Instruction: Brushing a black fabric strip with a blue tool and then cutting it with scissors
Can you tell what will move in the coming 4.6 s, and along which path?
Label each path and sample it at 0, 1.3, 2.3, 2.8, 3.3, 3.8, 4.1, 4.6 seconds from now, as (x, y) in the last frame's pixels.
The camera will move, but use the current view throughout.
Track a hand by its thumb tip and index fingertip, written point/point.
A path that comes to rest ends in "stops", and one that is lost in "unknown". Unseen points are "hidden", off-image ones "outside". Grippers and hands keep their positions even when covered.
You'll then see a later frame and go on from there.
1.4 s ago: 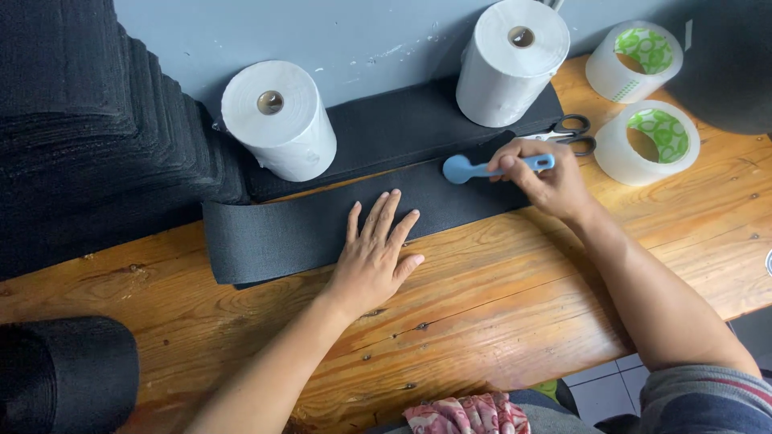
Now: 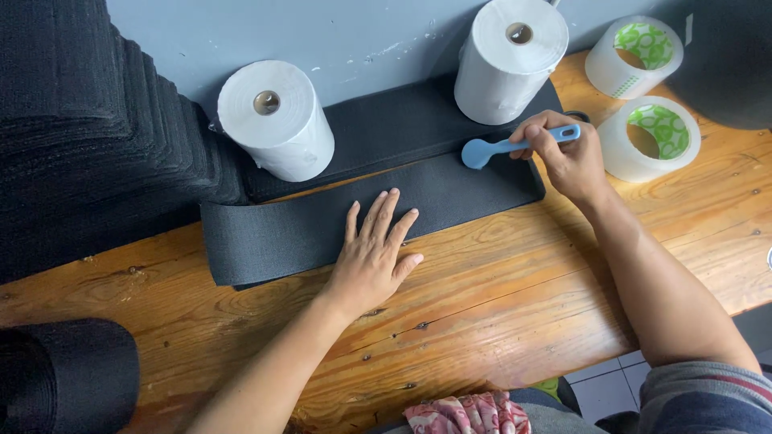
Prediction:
blue plastic brush: (516, 145) (478, 190) (486, 177) (479, 178) (483, 170) (484, 182) (485, 182) (501, 178)
left hand: (420, 258)/(415, 214) (420, 257)/(416, 213) (420, 257)/(416, 213) (421, 256)/(416, 213) (412, 246)/(418, 210) stops
right hand: (522, 131)/(510, 146) (482, 179)/(477, 190) (493, 165)/(484, 176) (482, 174)/(474, 176) (487, 166)/(477, 167) (484, 178)/(474, 176) (487, 177)/(478, 182) (505, 162)/(497, 180)

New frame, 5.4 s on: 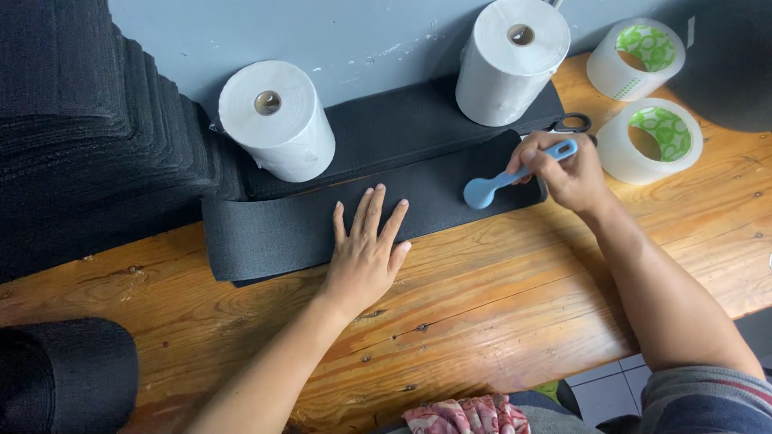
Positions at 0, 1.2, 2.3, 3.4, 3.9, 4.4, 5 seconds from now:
blue plastic brush: (517, 172) (482, 178) (476, 184) (476, 152) (476, 146) (481, 144) (486, 146)
black fabric strip: (362, 211) (362, 210) (364, 209) (368, 213) (379, 211) stops
left hand: (407, 244)/(405, 203) (407, 244)/(406, 204) (407, 244)/(406, 203) (407, 244)/(394, 207) (339, 245)/(338, 213) (292, 263)/(280, 222) (299, 275)/(277, 222)
right hand: (521, 151)/(512, 172) (483, 177)/(473, 183) (473, 179)/(466, 180) (493, 133)/(475, 144) (496, 127)/(477, 136) stops

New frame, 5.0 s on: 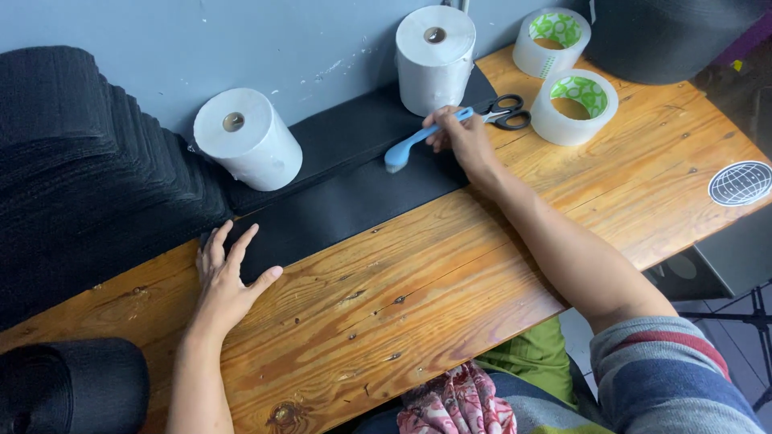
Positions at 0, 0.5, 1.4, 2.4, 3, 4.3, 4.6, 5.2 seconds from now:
blue plastic brush: (427, 131) (419, 148) (409, 158) (391, 171) (417, 142) (409, 156) (422, 137) (444, 132)
left hand: (280, 270)/(257, 225) (280, 271)/(256, 226) (281, 271)/(257, 225) (282, 272)/(264, 228) (255, 257)/(223, 220) (231, 245)/(227, 238) stops
right hand: (435, 113)/(423, 123) (426, 124)/(417, 138) (416, 136)/(408, 148) (398, 150)/(391, 160) (426, 123)/(416, 135) (416, 131)/(408, 145) (428, 120)/(418, 130) (440, 116)/(436, 131)

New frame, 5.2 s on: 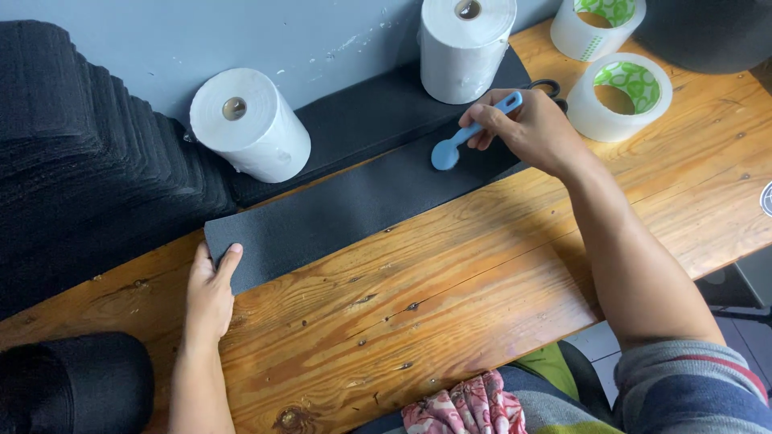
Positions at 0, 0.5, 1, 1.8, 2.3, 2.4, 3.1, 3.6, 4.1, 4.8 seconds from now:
blue plastic brush: (475, 128) (493, 121) (497, 115) (499, 101) (529, 80) (525, 82) (452, 151) (424, 177) (394, 228) (342, 344)
black fabric strip: (370, 198) (372, 193) (368, 197) (372, 204) (397, 187) (395, 186) (379, 198) stops
left hand: (239, 245)/(230, 234) (233, 244)/(224, 231) (217, 245)/(218, 222) (228, 246)/(232, 227) (242, 243)/(253, 250) (240, 242)/(253, 244) (253, 248)/(247, 227) (255, 247)/(253, 229) stops
right hand: (472, 110)/(465, 126) (488, 105)/(483, 121) (503, 85)/(492, 109) (533, 65)/(512, 85) (543, 54)/(528, 72) (537, 57)/(522, 75) (449, 137)/(445, 141) (416, 186)/(418, 180) (393, 248)/(392, 239) (378, 366)/(367, 366)

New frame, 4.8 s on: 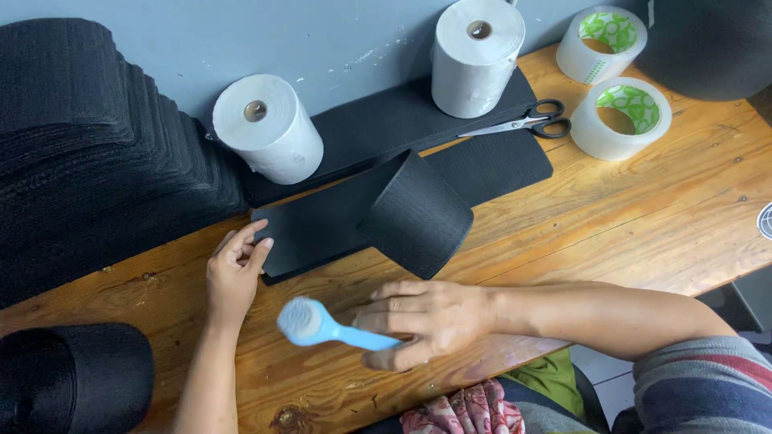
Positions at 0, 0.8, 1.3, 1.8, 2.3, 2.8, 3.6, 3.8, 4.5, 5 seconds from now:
blue plastic brush: (347, 334) (353, 257) (389, 219) (395, 214) (396, 213) (402, 210) (439, 159) (410, 199) (416, 176) (400, 204)
black fabric strip: (382, 199) (399, 202) (409, 197) (410, 196) (415, 196) (416, 190) (413, 197) (414, 194) stops
left hand: (267, 240)/(265, 222) (268, 238)/(265, 218) (266, 239)/(264, 219) (260, 239)/(261, 218) (263, 240)/(257, 215) (264, 238)/(258, 216) (266, 239)/(261, 216) (265, 240)/(256, 215) (267, 240)/(250, 210) (268, 243)/(251, 209)
right hand: (382, 357)/(371, 357) (375, 291)/(367, 278) (399, 228)/(383, 232) (406, 212)/(391, 222) (408, 205)/(395, 212) (414, 197)/(403, 205) (448, 151)/(436, 159) (422, 187)/(411, 193) (425, 172)/(415, 182) (412, 197)/(399, 203)

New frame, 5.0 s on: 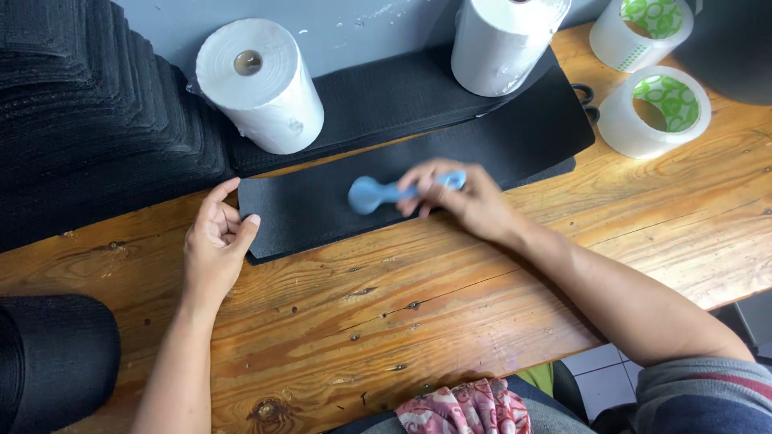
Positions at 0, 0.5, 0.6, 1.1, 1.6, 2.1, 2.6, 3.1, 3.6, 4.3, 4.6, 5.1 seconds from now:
blue plastic brush: (404, 190) (393, 211) (411, 193) (434, 174) (430, 165) (433, 166) (489, 117) (511, 105) (509, 107) (436, 168) (462, 128) (452, 129)
left hand: (253, 220)/(235, 181) (255, 220)/(234, 182) (255, 220)/(234, 183) (254, 220)/(235, 183) (255, 219)/(239, 194) (254, 218)/(247, 202) stops
right hand: (419, 183)/(404, 189) (410, 202)/(396, 204) (423, 185)/(410, 189) (443, 159)/(429, 167) (445, 147)/(428, 155) (446, 151)/(431, 158) (507, 101)/(488, 109) (530, 85)/(510, 95) (523, 89)/(505, 99) (450, 146)/(435, 157) (477, 112)/(457, 120) (468, 116)/(447, 123)

